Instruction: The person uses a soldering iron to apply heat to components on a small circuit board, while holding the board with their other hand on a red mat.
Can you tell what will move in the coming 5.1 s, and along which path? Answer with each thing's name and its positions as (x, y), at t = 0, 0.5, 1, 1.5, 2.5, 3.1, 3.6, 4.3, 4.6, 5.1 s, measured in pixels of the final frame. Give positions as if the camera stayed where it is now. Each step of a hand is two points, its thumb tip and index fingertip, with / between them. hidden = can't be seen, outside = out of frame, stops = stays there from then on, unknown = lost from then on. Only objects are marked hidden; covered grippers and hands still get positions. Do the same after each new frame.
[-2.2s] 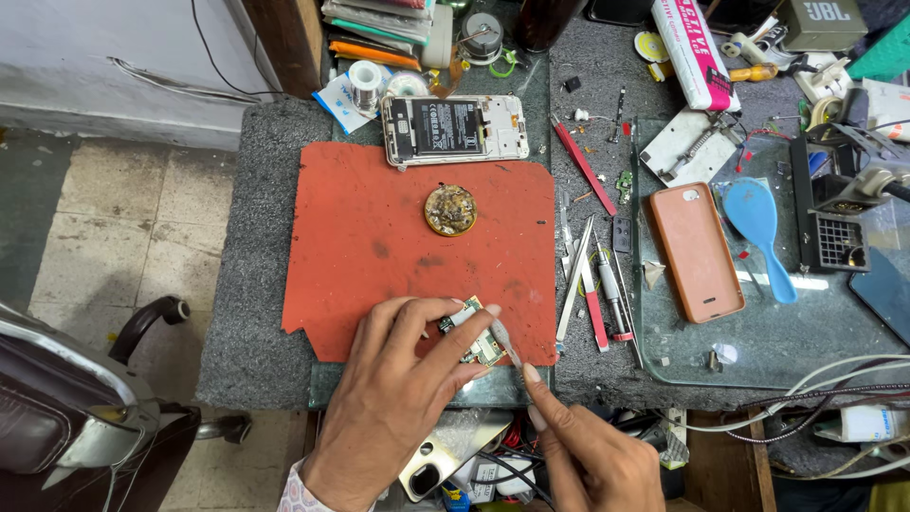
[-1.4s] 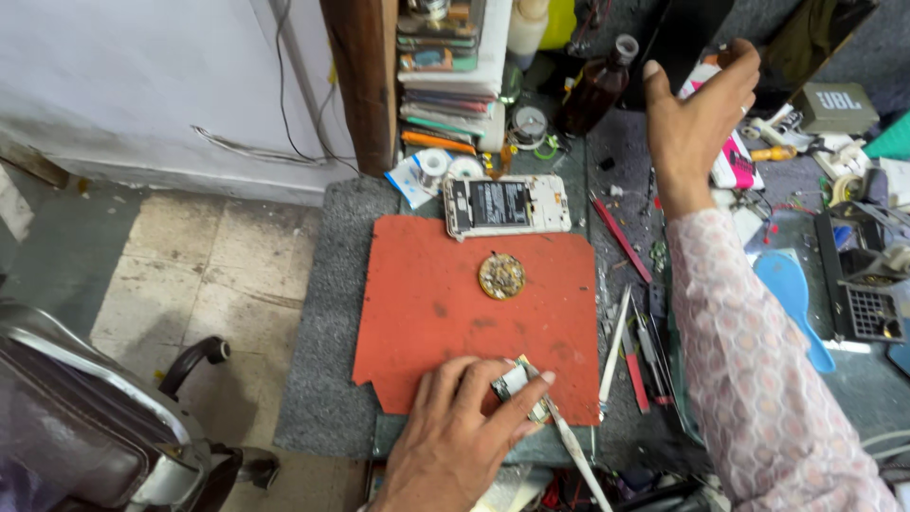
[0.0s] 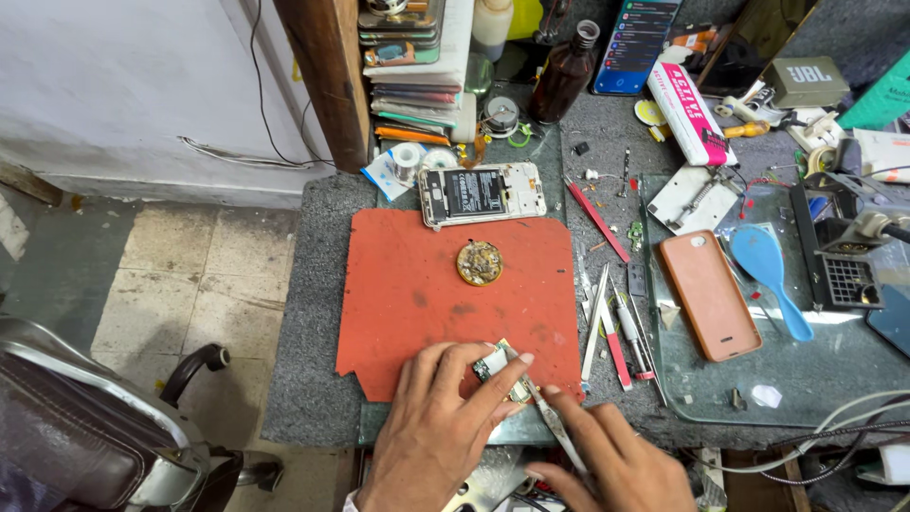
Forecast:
white toothbrush: (564, 441) (574, 438) (548, 417) (536, 380) (534, 371) (534, 374) (531, 370) (544, 412) (529, 371) (533, 374)
left hand: (516, 411)/(522, 359) (517, 419)/(512, 338) (524, 420)/(510, 335) (521, 414)/(506, 335) (522, 417)/(510, 340) stops
right hand: (540, 476)/(553, 386) (569, 462)/(564, 391) (562, 461)/(551, 406) (556, 443)/(541, 386) (553, 438)/(542, 380) (550, 438)/(540, 383) (547, 434)/(537, 379) (557, 473)/(547, 408) (546, 440)/(538, 383) (552, 441)/(541, 384)

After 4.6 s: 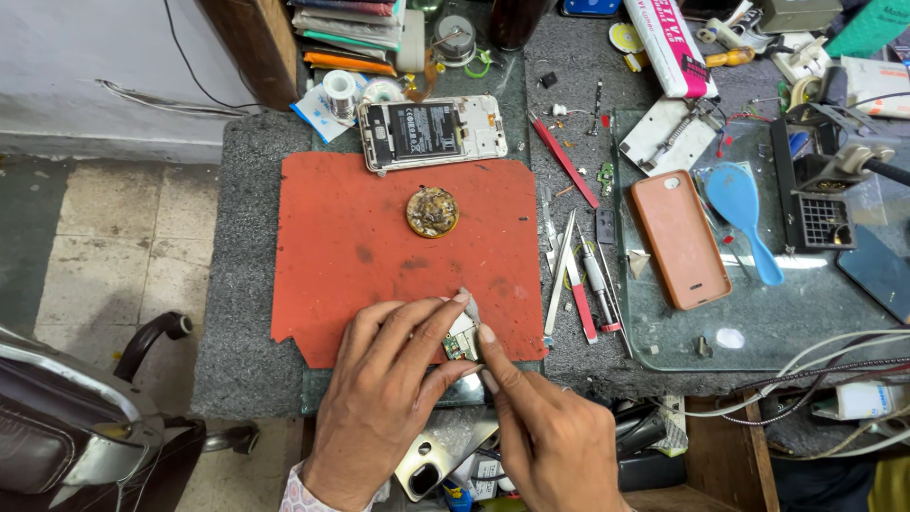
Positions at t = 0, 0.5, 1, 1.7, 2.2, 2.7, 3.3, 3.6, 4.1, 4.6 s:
white toothbrush: (478, 323) (483, 325) (488, 330) (492, 356) (487, 363) (494, 368) (497, 394) (476, 354) (476, 361) (474, 367)
left hand: (469, 372)/(457, 295) (472, 371)/(459, 292) (471, 371)/(459, 291) (472, 371)/(457, 291) (462, 378)/(461, 293) (455, 370)/(456, 293) (461, 375)/(463, 297) (459, 374)/(460, 296) (456, 377)/(462, 299) (449, 376)/(459, 298)
right hand: (502, 394)/(491, 335) (509, 395)/(495, 336) (512, 397)/(498, 338) (510, 416)/(499, 359) (512, 420)/(498, 365) (512, 430)/(502, 375) (524, 451)/(500, 389) (503, 421)/(487, 362) (506, 424)/(489, 369) (499, 426)/(484, 371)

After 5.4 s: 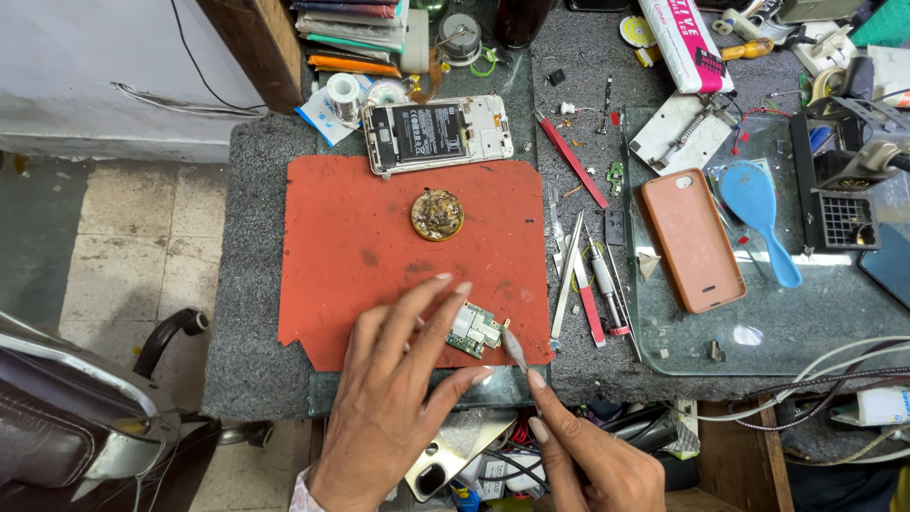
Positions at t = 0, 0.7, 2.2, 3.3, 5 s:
white toothbrush: (529, 375) (507, 334) (496, 354) (504, 394) (552, 275)
left hand: (479, 378)/(455, 288) (475, 370)/(461, 307) (478, 375)/(459, 313) (457, 383)/(463, 314) (447, 360)/(442, 303)
right hand: (540, 423)/(538, 376) (524, 394)/(516, 338) (514, 413)/(508, 359) (530, 449)/(513, 398) (764, 264)/(787, 233)

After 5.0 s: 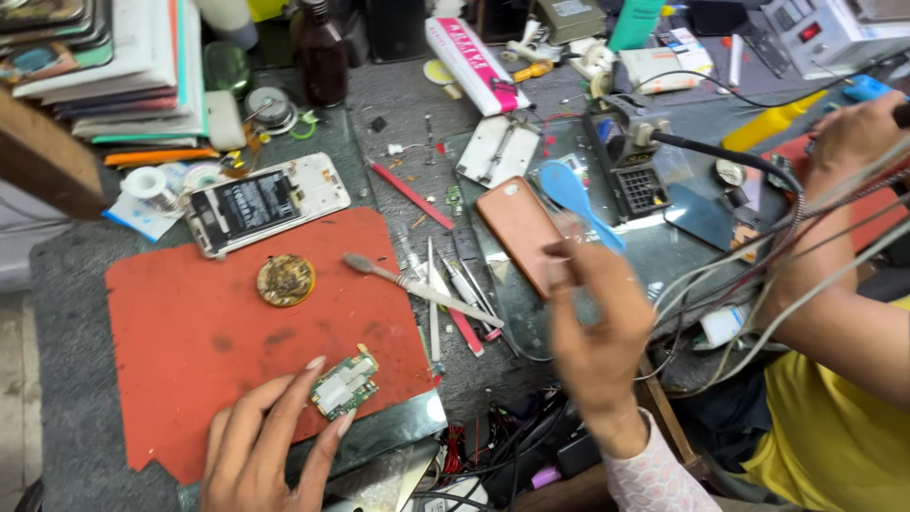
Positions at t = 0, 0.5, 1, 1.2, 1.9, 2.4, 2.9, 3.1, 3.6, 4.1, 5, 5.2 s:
small green circuit board: (344, 385) (337, 382) (315, 355) (307, 360) (313, 359) (320, 356) stops
black soldering iron: (685, 144) (692, 148) (586, 235) (445, 338) (383, 392) (374, 395) (374, 396) (372, 394) (368, 395) (373, 404) (377, 412) (373, 413)
left hand: (335, 425)/(316, 370) (337, 425)/(313, 376) (320, 399)/(292, 347) (298, 384)/(278, 342) (309, 363)/(281, 311) (317, 367)/(296, 322) (312, 358)/(295, 318) (313, 358)/(296, 325) (308, 354)/(296, 323) (299, 350)/(292, 323) stops
right hand: (552, 261)/(560, 232) (684, 125)/(668, 134) (648, 232)/(609, 208) (481, 339)/(454, 312) (393, 393)/(387, 379) (388, 397)/(387, 380) (385, 399)/(385, 379) (383, 398)/(382, 378) (381, 398)/(382, 378) (378, 396)/(380, 383) stops

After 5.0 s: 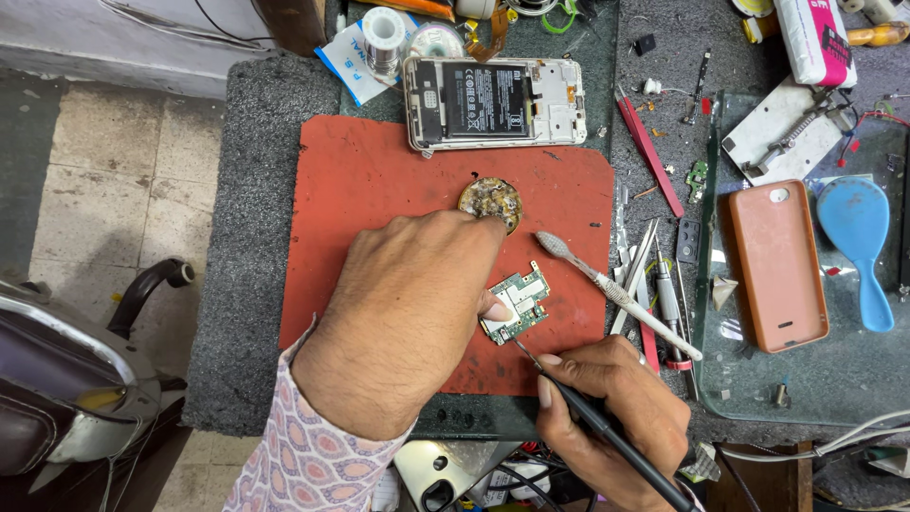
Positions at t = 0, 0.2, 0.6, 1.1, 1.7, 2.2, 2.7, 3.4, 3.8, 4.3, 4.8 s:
black soldering iron: (604, 428) (603, 429) (604, 430) (602, 430) (602, 429) (602, 428) (602, 429) (631, 416) (644, 403) stops
left hand: (489, 287)/(486, 243) (486, 285)/(484, 246) (486, 285)/(485, 243) (484, 280)/(481, 245) (488, 285)/(484, 247) (487, 282)/(484, 247) (485, 277)/(481, 248) (497, 286)/(477, 256) (497, 287)/(475, 262) (491, 281)/(476, 253) (492, 286)/(477, 261)
right hand: (546, 377)/(559, 362) (545, 376)/(557, 360) (546, 377)/(557, 359) (546, 376)/(556, 358) (546, 376)/(559, 362) (546, 378)/(558, 360) (546, 377)/(558, 360) (571, 366)/(585, 359) (569, 349)/(580, 360) stops

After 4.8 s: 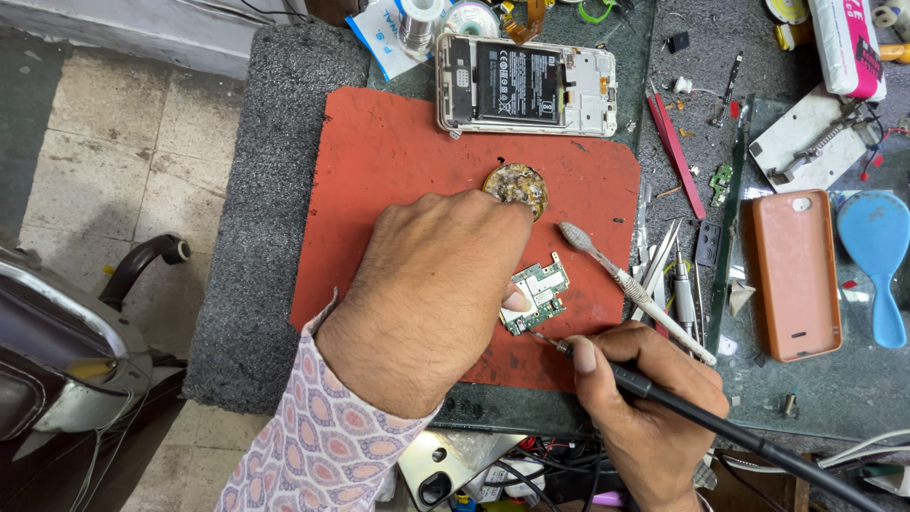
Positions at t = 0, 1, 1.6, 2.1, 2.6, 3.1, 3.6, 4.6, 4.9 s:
black soldering iron: (660, 397) (674, 361) (665, 360) stops

